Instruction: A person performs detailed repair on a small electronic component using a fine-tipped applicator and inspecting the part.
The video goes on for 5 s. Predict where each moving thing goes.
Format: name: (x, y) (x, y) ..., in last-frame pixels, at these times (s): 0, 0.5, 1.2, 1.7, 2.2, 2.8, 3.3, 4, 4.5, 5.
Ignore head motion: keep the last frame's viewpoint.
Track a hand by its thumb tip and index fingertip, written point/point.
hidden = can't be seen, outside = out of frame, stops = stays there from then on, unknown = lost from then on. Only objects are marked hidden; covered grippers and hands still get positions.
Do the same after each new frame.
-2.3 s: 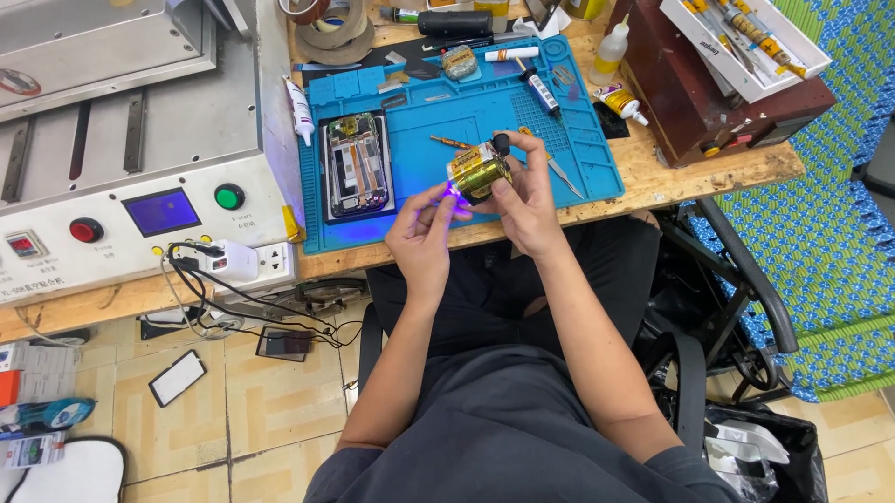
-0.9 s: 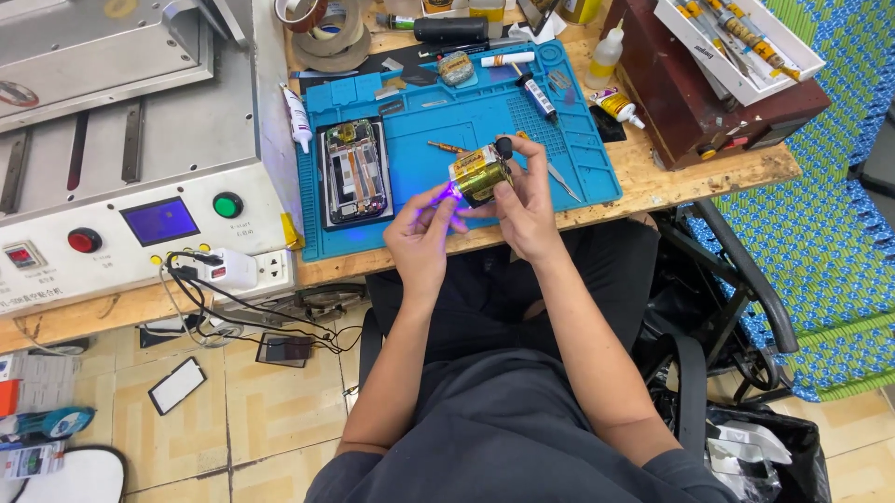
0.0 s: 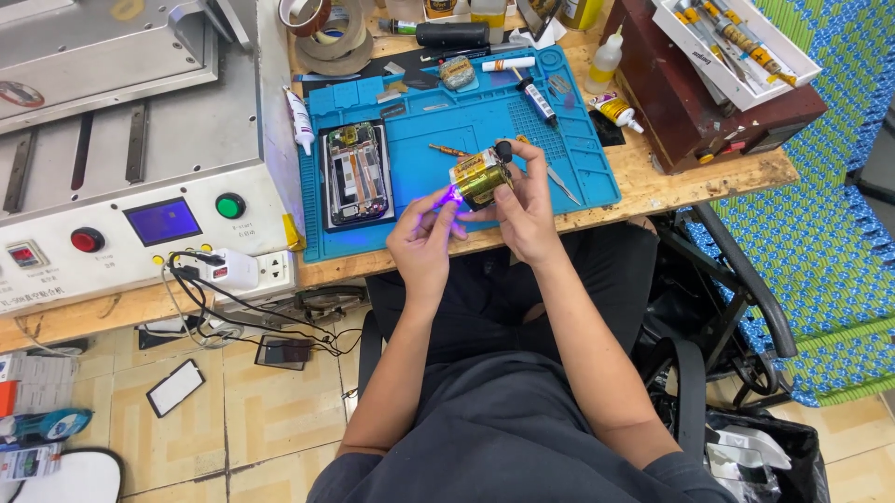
yellow and black UV curing lamp: (481, 177) (481, 177) (481, 176) (480, 178) (480, 176) (478, 177) (552, 112) (493, 119) stops
scalpel with orange-taped handle: (552, 173) (552, 173) (552, 173) (552, 173) (552, 173) (552, 173) (552, 173) (552, 173) (545, 167) (602, 166)
left hand: (453, 204)/(449, 187) (452, 204)/(448, 187) (453, 203)/(447, 187) (454, 205)/(447, 186) (454, 204)/(445, 184) (453, 203)/(446, 185) (460, 189)/(458, 174) (464, 191)/(466, 182) (498, 188)/(485, 189) (499, 184)/(491, 192)
right hand: (498, 185)/(504, 145) (500, 186)/(503, 145) (497, 184)/(504, 143) (498, 186)/(503, 145) (497, 186)/(502, 144) (497, 187)/(501, 145) (557, 124)/(568, 88) (539, 169)/(544, 150) (562, 178)/(561, 170) (604, 185)/(596, 178)

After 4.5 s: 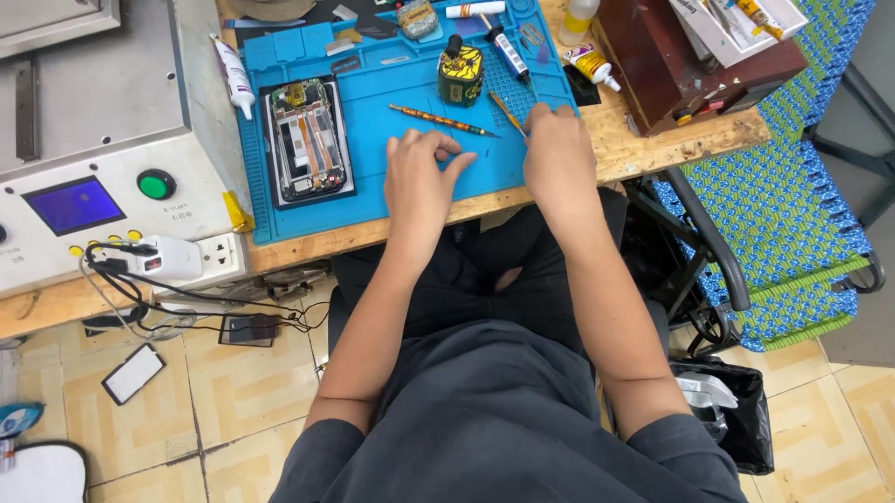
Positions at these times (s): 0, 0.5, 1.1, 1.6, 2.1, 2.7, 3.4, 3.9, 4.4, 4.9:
scalpel with orange-taped handle: (519, 127) (581, 126) (609, 145) (582, 277) (581, 303) (610, 307) (711, 347) (636, 386) (637, 382) (625, 366)
tiny dark phone component: hidden hidden hidden (538, 287) (531, 297) (532, 310) hidden hidden hidden (488, 321)
left hand: (470, 153)/(455, 155) (470, 148)/(462, 157) (461, 154)/(449, 145) (525, 311)/(509, 290) (532, 314)/(522, 304) (531, 314)/(532, 302) (472, 293)/(477, 295) (467, 324)/(471, 324) (470, 337)/(475, 328) (475, 325)/(480, 317)
right hand: (538, 140)/(537, 131) (586, 149)/(577, 140) (591, 174)/(585, 164) (568, 289)/(543, 285) (532, 302)/(530, 297) (536, 312)/(536, 311) (704, 341)/(603, 323) (555, 376)/(534, 362) (570, 371)/(536, 348) (562, 346)/(538, 332)

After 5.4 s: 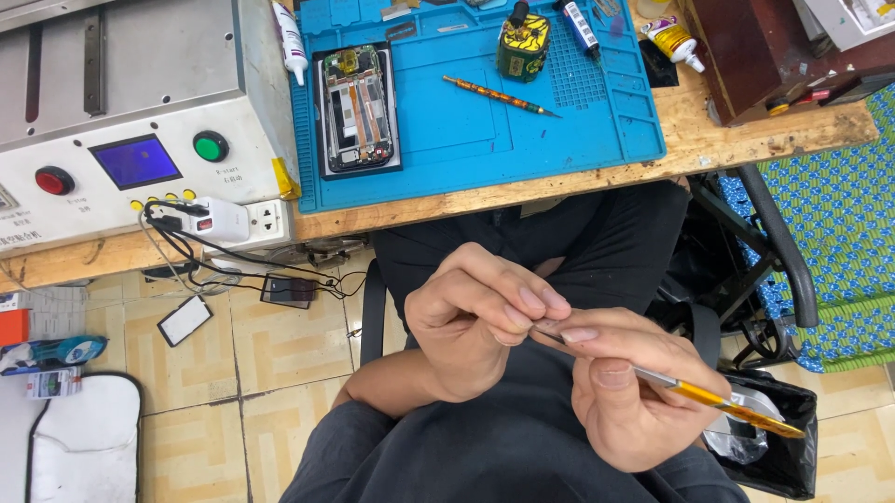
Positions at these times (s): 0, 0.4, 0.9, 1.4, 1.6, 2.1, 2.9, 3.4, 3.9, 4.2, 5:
scalpel with orange-taped handle: (674, 384) (671, 390) (664, 375) (664, 374) (665, 373) (667, 378) (657, 365) (658, 374) (657, 369) (658, 373) (655, 391)
tiny dark phone component: (533, 326) (536, 325) (532, 318) (532, 318) (533, 316) (536, 317) (530, 308) (531, 314) (530, 307) (532, 307) hidden
left hand: (518, 327)/(521, 320) (520, 324)/(526, 316) (518, 316)/(522, 308) (516, 315)/(523, 312) (519, 318)/(524, 311) (522, 315)/(529, 311) (522, 305)/(523, 300) (518, 308)/(522, 306) (517, 300)/(520, 299) (519, 299)/(523, 297) (486, 291)/(495, 282)
right hand: (607, 356)/(583, 336) (609, 356)/(584, 338) (602, 346)/(575, 328) (603, 346)/(579, 325) (606, 342)/(580, 327) (604, 348)/(581, 331) (595, 334)/(575, 320) (593, 341)/(573, 327) (602, 344)/(580, 328) (604, 348)/(580, 331) (592, 366)/(585, 337)

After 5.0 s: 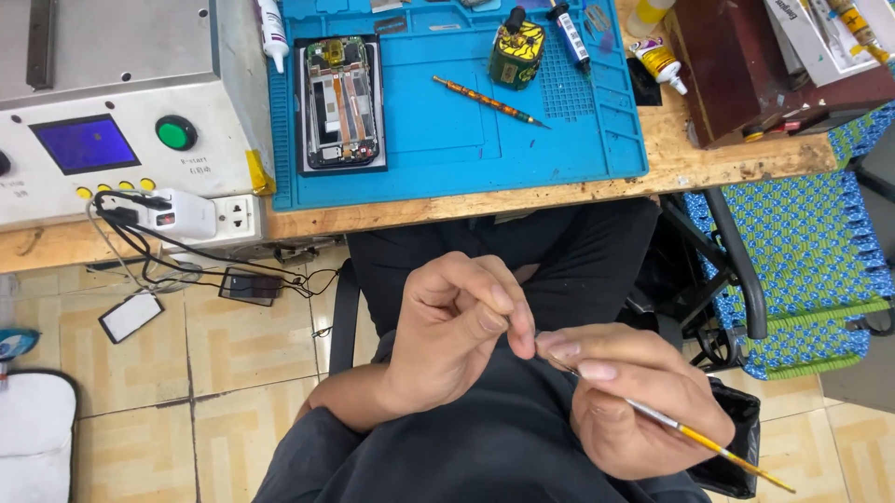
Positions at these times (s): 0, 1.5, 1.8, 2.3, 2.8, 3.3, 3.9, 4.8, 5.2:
scalpel with orange-taped handle: (671, 425) (621, 436) (617, 435) (604, 436) (611, 431) (618, 431) (614, 427) (647, 409) (649, 415)
left hand: (496, 313)/(504, 303) (492, 336)/(500, 332) (495, 333)/(500, 330) (497, 330)/(500, 327) (490, 328)/(498, 324) (492, 326)/(500, 324) (490, 325)/(498, 325) (484, 330)/(446, 298) (508, 338)/(473, 328)
right hand: (606, 397)/(595, 364) (559, 392)/(540, 360) (555, 387)/(536, 359) (553, 392)/(539, 357) (561, 398)/(540, 358) (564, 394)/(538, 356) (569, 398)/(545, 360) (575, 385)/(556, 354) (579, 380)/(566, 353)

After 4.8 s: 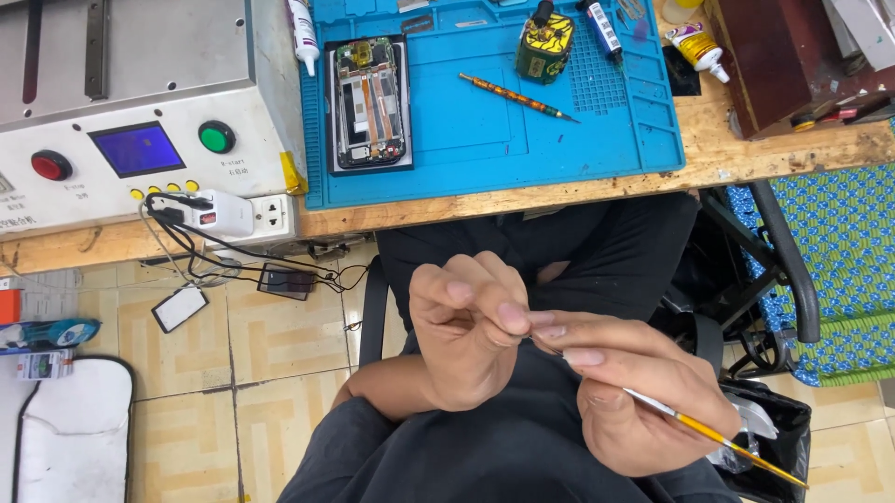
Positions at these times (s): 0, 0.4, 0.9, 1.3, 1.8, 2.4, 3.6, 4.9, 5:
scalpel with orange-taped handle: (674, 414) (676, 420) (692, 413) (691, 410) (689, 396) (692, 372) (685, 380) (678, 392) (681, 390)
tiny dark phone component: (527, 335) (537, 330) (567, 340) (569, 340) (570, 332) (569, 321) (558, 320) stops
left hand: (506, 329)/(468, 296) (531, 337)/(495, 326) (557, 358)/(493, 381) (567, 358)/(505, 377) (566, 346)/(534, 352) (565, 335)/(528, 346) (555, 323)/(533, 334) stops
right hand: (598, 386)/(579, 355) (602, 382)/(589, 354) (630, 382)/(609, 351) (643, 382)/(615, 353) (635, 363)/(610, 344) (637, 346)/(614, 332) (640, 359)/(607, 335) (628, 355)/(599, 336) (629, 351)/(601, 333)

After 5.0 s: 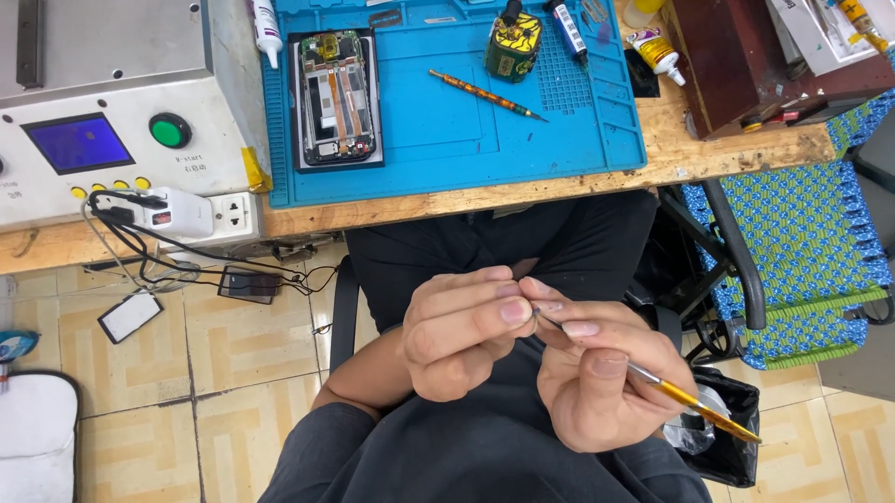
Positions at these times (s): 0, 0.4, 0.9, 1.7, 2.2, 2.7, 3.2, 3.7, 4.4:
scalpel with orange-taped handle: (654, 381) (652, 383) (661, 361) (657, 358) (651, 334) (659, 333) (587, 288) (573, 280) (631, 285)
tiny dark phone component: (536, 312) (531, 312) (535, 312) (529, 302) (524, 291) (519, 290) (512, 249) (504, 228) hidden
left hand: (526, 318)/(506, 332) (524, 319)/(496, 340) (526, 320)/(505, 330) (515, 312)/(500, 322) (500, 315)/(482, 318) (488, 293)/(452, 319) (505, 246)/(455, 276) (495, 221)/(467, 240) (523, 260)/(544, 253)
right hand: (604, 346)/(577, 328) (604, 353)/(573, 323) (614, 346)/(579, 325) (607, 339)/(575, 318) (600, 317)/(568, 307) (627, 318)/(586, 301) (531, 244)/(518, 233) (525, 233)/(509, 229) (590, 230)/(573, 229)

